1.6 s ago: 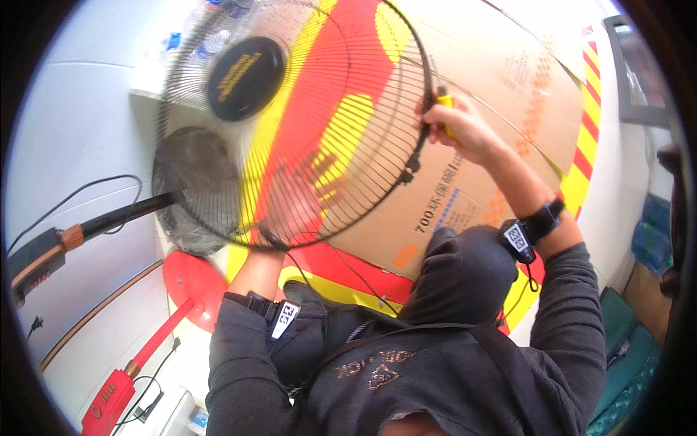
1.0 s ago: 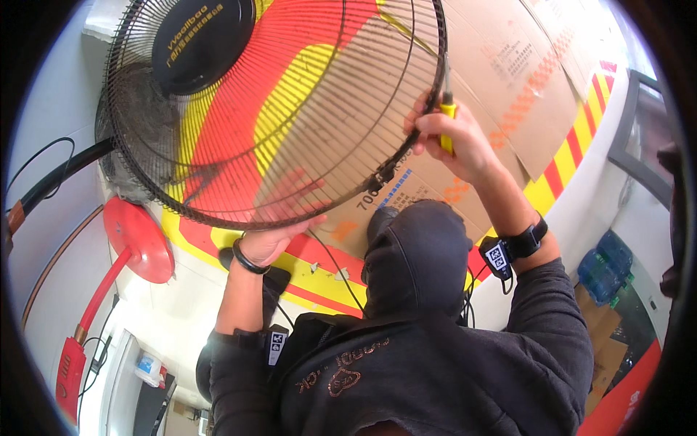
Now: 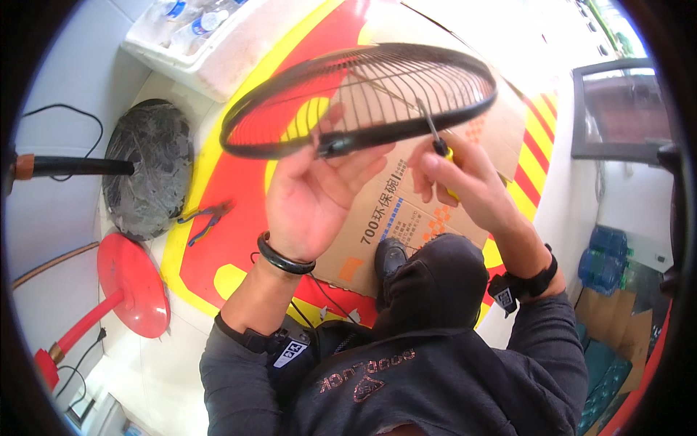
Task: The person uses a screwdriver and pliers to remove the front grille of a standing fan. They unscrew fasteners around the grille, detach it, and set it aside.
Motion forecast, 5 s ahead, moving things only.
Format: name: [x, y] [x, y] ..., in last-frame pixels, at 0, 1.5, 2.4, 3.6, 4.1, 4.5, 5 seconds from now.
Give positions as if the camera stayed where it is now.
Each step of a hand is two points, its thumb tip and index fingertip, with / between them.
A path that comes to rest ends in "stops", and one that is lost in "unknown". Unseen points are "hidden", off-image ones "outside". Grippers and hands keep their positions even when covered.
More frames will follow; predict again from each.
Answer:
black wire fan grille: [357, 98] [323, 76] [318, 75] [306, 72] [312, 77] [321, 76] [318, 78]
yellow-handled screwdriver: [441, 148] [365, 108] [402, 123] [423, 122] [418, 126] [416, 126] [405, 119]
left hand: [311, 143]/[343, 106] [261, 125]/[276, 86] [303, 115]/[316, 74] [304, 112]/[334, 74] [294, 113]/[343, 79] [276, 115]/[344, 77] [260, 120]/[335, 77]
right hand: [424, 156]/[414, 162] [397, 121]/[402, 101] [435, 129]/[413, 146] [424, 136]/[439, 125] [421, 138]/[432, 123] [420, 146]/[434, 136] [419, 128]/[431, 119]

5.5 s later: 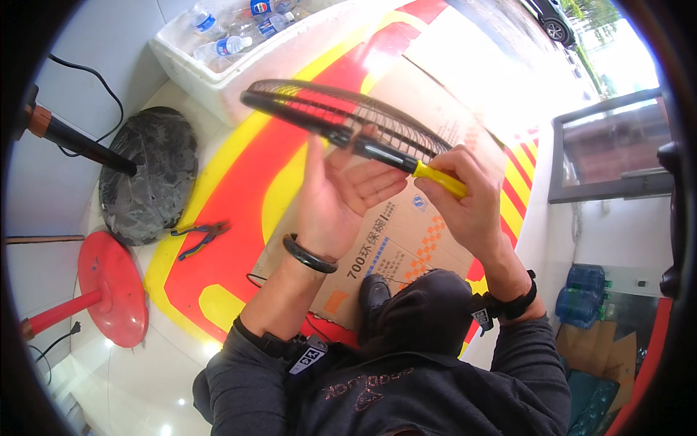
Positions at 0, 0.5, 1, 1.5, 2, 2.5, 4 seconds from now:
black wire fan grille: [351, 120] [357, 122] [382, 115] [335, 118] [331, 134] [333, 139] [362, 117]
yellow-handled screwdriver: [417, 168] [421, 175] [449, 138] [342, 134] [380, 147] [387, 161] [411, 131]
left hand: [310, 135]/[374, 128] [320, 136]/[381, 136] [355, 134]/[397, 126] [254, 155]/[265, 95] [249, 181]/[259, 118] [250, 187]/[247, 130] [308, 150]/[321, 95]
right hand: [421, 181]/[434, 169] [429, 183]/[439, 180] [452, 154]/[468, 139] [365, 141]/[385, 140] [392, 175]/[417, 136] [399, 201]/[420, 155] [452, 140]/[448, 127]

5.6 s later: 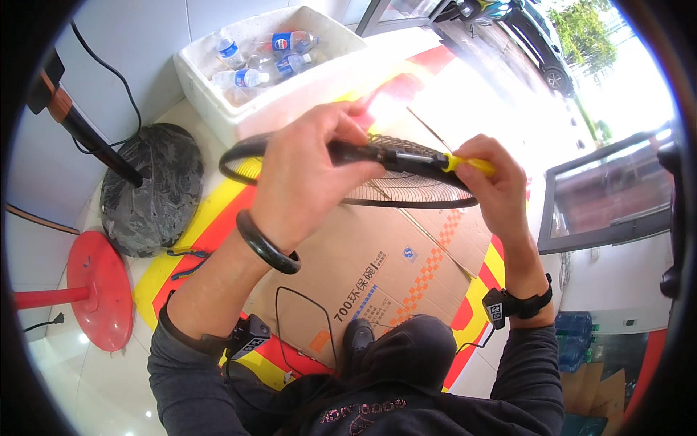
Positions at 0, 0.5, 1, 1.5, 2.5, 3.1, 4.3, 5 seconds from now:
black wire fan grille: [365, 166] [367, 167] [367, 169] [365, 164] [361, 163] [349, 163] [341, 163] [337, 160]
yellow-handled screwdriver: [446, 162] [447, 168] [448, 167] [447, 159] [446, 169] [449, 162] [424, 159] [420, 157]
left hand: [368, 169]/[353, 145] [367, 167]/[351, 144] [375, 170]/[359, 138] [374, 171]/[354, 97] [372, 175]/[348, 93] [378, 177]/[338, 89] [351, 176]/[298, 88] [346, 169]/[293, 86]
right hand: [456, 168]/[460, 161] [457, 177]/[460, 172] [457, 178]/[464, 167] [457, 170]/[470, 162] [449, 179]/[460, 167] [452, 169]/[461, 158] [434, 169]/[448, 156] [419, 164]/[435, 152]

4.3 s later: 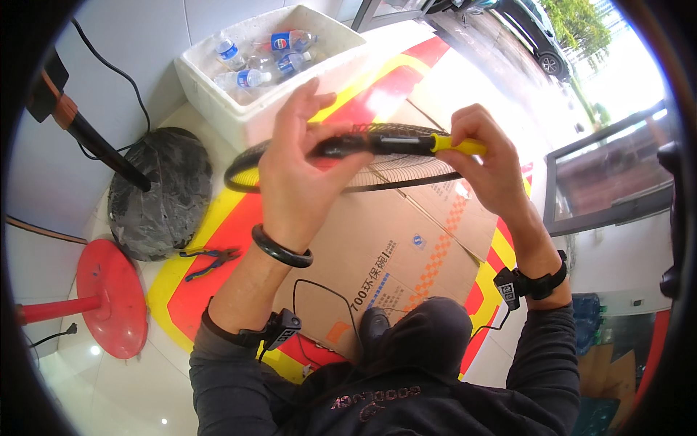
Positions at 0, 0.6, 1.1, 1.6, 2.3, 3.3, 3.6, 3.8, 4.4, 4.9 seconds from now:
black wire fan grille: [359, 149] [355, 146] [353, 145] [356, 148] [361, 151] [361, 163] [364, 164] [373, 167] [373, 161] [371, 171]
yellow-handled screwdriver: [433, 143] [431, 141] [434, 139] [437, 142] [442, 147] [453, 168] [462, 170] [431, 180] [417, 181] [423, 164]
left hand: [368, 161]/[315, 81] [363, 155]/[310, 80] [367, 159]/[314, 81] [369, 161]/[318, 82] [376, 164]/[324, 84] [392, 179]/[344, 95] [389, 180]/[346, 95] [385, 181]/[355, 97] [364, 174]/[329, 102] [381, 178]/[351, 99]
right hand: [443, 152]/[455, 139] [430, 148]/[444, 136] [443, 143]/[453, 134] [448, 155]/[455, 140] [447, 155]/[456, 141] [451, 178]/[462, 166] [453, 180]/[465, 160] [426, 187]/[419, 153] [414, 173]/[402, 151] [406, 175]/[407, 156]

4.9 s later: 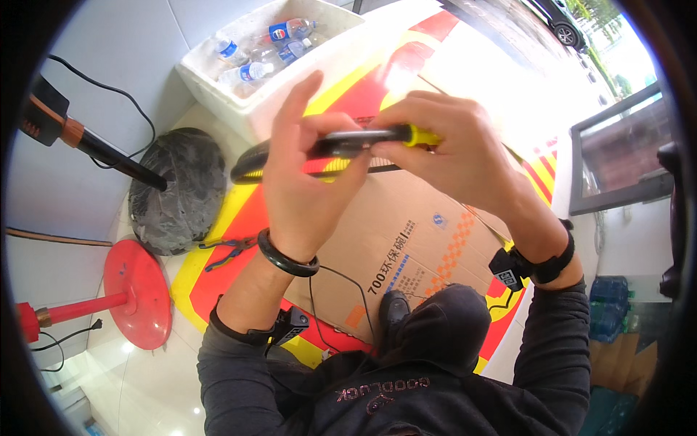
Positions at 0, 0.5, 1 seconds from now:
left hand: [363, 154]/[315, 76] [361, 159]/[310, 76] [308, 149]/[257, 75]
right hand: [389, 148]/[388, 128] [383, 152]/[381, 130] [417, 140]/[409, 117]

